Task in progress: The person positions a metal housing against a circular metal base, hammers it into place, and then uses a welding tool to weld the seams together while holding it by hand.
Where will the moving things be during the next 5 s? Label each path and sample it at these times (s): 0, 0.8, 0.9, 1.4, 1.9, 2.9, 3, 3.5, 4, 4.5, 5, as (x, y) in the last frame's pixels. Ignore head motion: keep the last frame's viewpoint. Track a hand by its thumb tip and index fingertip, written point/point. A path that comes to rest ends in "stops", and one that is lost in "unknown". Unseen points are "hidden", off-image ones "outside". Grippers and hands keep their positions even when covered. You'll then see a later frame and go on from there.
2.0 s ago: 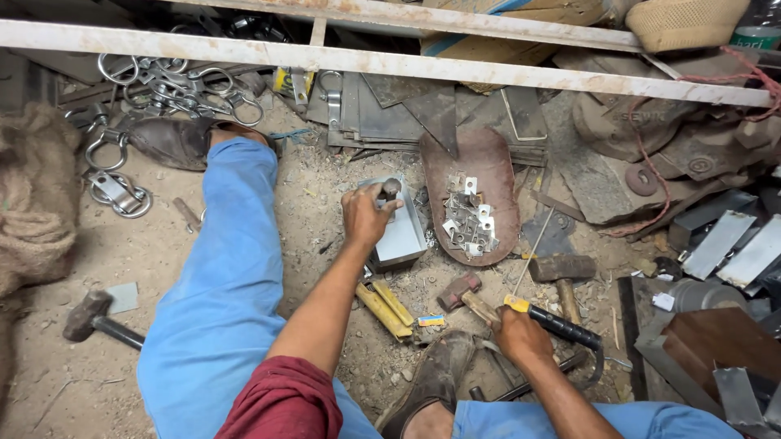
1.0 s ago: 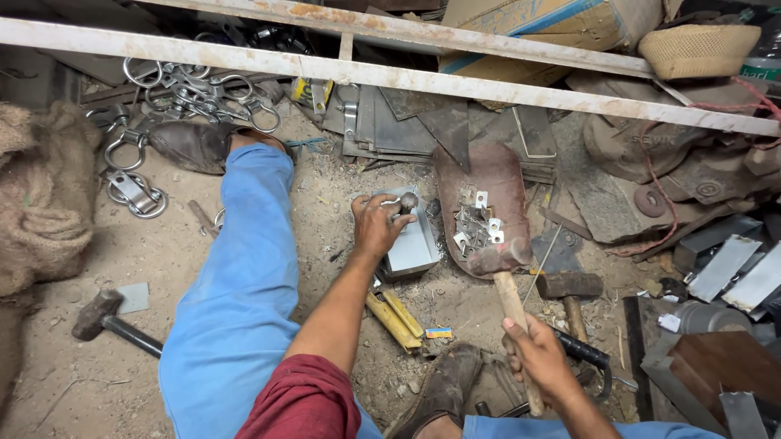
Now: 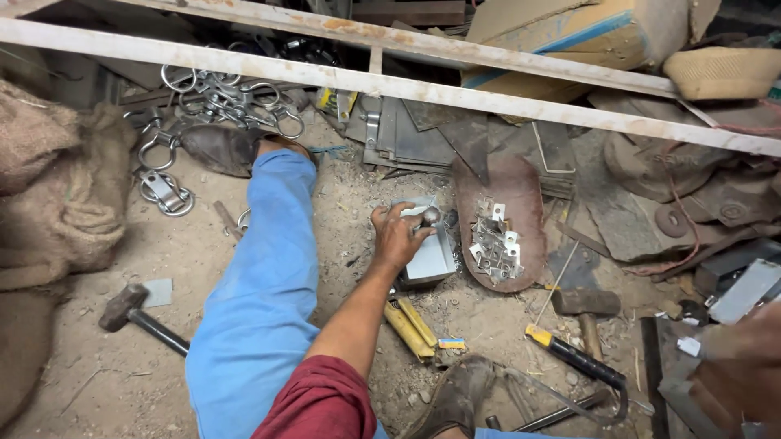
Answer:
reddish-headed hammer with wooden handle: (535, 310) (533, 309) (542, 313) (736, 368) (471, 249) hidden hidden (512, 270) (498, 260) (484, 250) (705, 269)
dark steel punch: (428, 218) (418, 212) (422, 218) (424, 228) (422, 234) (425, 227) (424, 226) (417, 217) stops
left hand: (434, 236)/(423, 221) (428, 225)/(413, 213) (428, 229)/(415, 215) (427, 241)/(419, 224) (427, 243)/(422, 227) (431, 240)/(422, 223) (430, 240)/(422, 224) (427, 230)/(418, 217) (426, 234)/(419, 217) (418, 232)/(412, 218) (422, 238)/(415, 224)
right hand: (646, 288)/(640, 285) (525, 345)/(524, 341) (530, 346)/(530, 341) (687, 279)/(692, 281) (471, 282)/(481, 281) (559, 279)/(569, 272) (528, 285)/(534, 275) (499, 310)/(507, 312) (569, 262)/(577, 263) (482, 296)/(483, 290) (647, 254)/(648, 275)

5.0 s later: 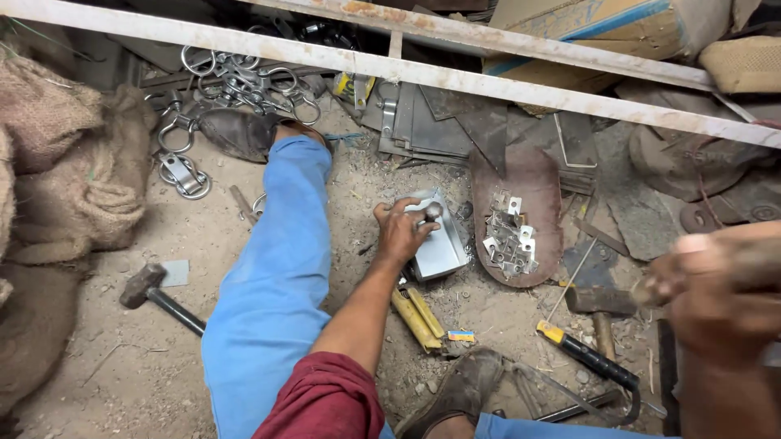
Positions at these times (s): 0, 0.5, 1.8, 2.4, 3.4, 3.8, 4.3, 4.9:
grey sheet-metal box housing: (437, 240) (437, 240) (437, 240) (437, 240) (437, 240) (437, 240) (431, 238) (447, 253)
reddish-headed hammer with wooden handle: (732, 268) (489, 242) (511, 324) (505, 330) (488, 327) (506, 332) (497, 333) (497, 333)
dark steel punch: (432, 213) (435, 225) (361, 352) stops
shiny metal ring with clip: hidden hidden hidden hidden (284, 225) (264, 215) (216, 194) (438, 232)
left hand: (435, 231)/(428, 217) (432, 239)/(427, 225) (383, 305)/(376, 296) (387, 287)/(383, 280) (262, 234)/(266, 225) (264, 241)/(263, 230) (230, 191)/(226, 179) (440, 203)/(421, 208)
right hand: (670, 251)/(671, 273) (483, 278)/(485, 268) (522, 340)/(525, 326) (506, 335)/(511, 322) (500, 347)/(499, 333) (507, 352)/(508, 339) (420, 280)/(433, 264) (455, 277)/(462, 257)

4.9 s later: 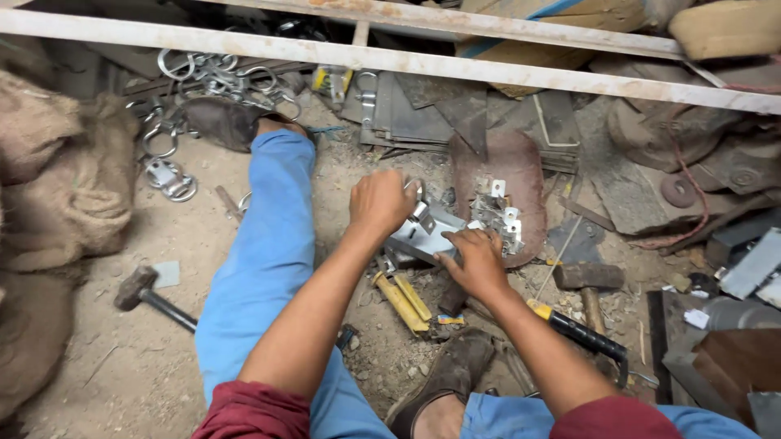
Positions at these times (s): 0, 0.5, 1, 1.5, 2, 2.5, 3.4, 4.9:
reddish-headed hammer with wooden handle: (473, 307) (473, 307) (473, 307) (473, 307) (473, 307) (479, 307) (529, 230) (424, 225)
left hand: (417, 186)/(399, 192) (412, 198)/(409, 203) (396, 191)/(390, 195) stops
right hand: (441, 258)/(446, 238) (448, 250)/(451, 233) (409, 216)/(409, 206) (408, 218)/(407, 214) (505, 258)/(503, 246) (503, 325)/(503, 311) (592, 253)/(562, 262) (459, 253)/(464, 269)

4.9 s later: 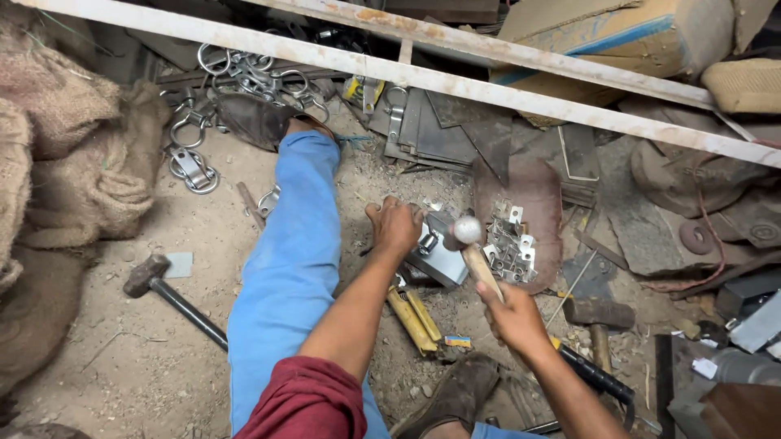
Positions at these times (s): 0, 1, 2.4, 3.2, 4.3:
grey sheet-metal box housing: (439, 250) (438, 238) (433, 238) (423, 240) (423, 238)
reddish-headed hammer with wooden handle: (478, 262) (511, 332) (521, 303) (449, 250) (453, 248)
left hand: (424, 214)/(415, 218) (448, 281)/(444, 268) (444, 282)/(435, 276) (435, 285)/(432, 287) (433, 281)/(428, 282)
right hand: (480, 287)/(482, 303) (513, 354)/(522, 343) (519, 316)/(516, 319) (449, 261)/(456, 262) (451, 259)/(460, 260)

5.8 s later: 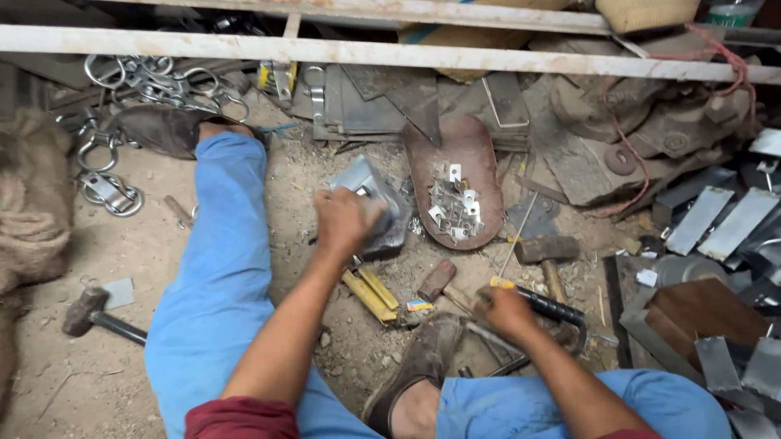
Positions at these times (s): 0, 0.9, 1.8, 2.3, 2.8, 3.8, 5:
grey sheet-metal box housing: (367, 195) (341, 207) (351, 208) (348, 207) (349, 204) (352, 205) (353, 215)
yellow and black welding electrode holder: (539, 304) (562, 276) (428, 306) (439, 310) (441, 309) (450, 309) (444, 312)
left hand: (382, 206)/(364, 211) (304, 188)/(328, 198) (310, 183)/(328, 204) (308, 181)/(326, 204) (311, 176)/(323, 199) (311, 180)/(325, 202) (318, 179)/(328, 203)
right hand: (475, 306)/(481, 294) (580, 281)/(567, 263) (441, 320)/(461, 295) (444, 331)/(466, 302) (443, 328)/(466, 304) (450, 327)/(472, 299) (446, 332)/(468, 310)

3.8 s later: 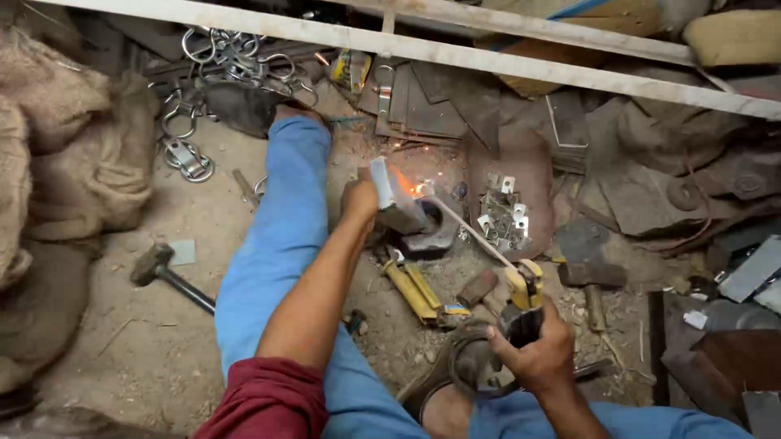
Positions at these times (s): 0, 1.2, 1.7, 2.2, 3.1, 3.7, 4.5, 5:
grey sheet-metal box housing: (397, 198) (397, 207) (396, 199) (397, 199) (397, 201) (392, 202) (385, 202) (390, 234)
shiny metal ring with clip: (423, 189) hidden (421, 193) (421, 193) (421, 192) (418, 190) (414, 188) (381, 210)
yellow and black welding electrode holder: (524, 309) (517, 312) (527, 313) (515, 313) (524, 316) (515, 316) (551, 316) (536, 336)
left hand: (362, 167)/(370, 190) (369, 166)/(373, 192) (373, 181)/(367, 175) (367, 167)/(372, 186) (362, 169)/(366, 190) (371, 171)/(367, 186) (346, 174)/(368, 184) (348, 241)/(363, 239)
right hand: (492, 331)/(518, 306) (486, 335)/(511, 317) (492, 335)/(521, 310) (484, 336)/(507, 315) (491, 337)/(518, 312) (485, 341)/(507, 318) (511, 334)/(545, 303) (507, 352)/(523, 345)

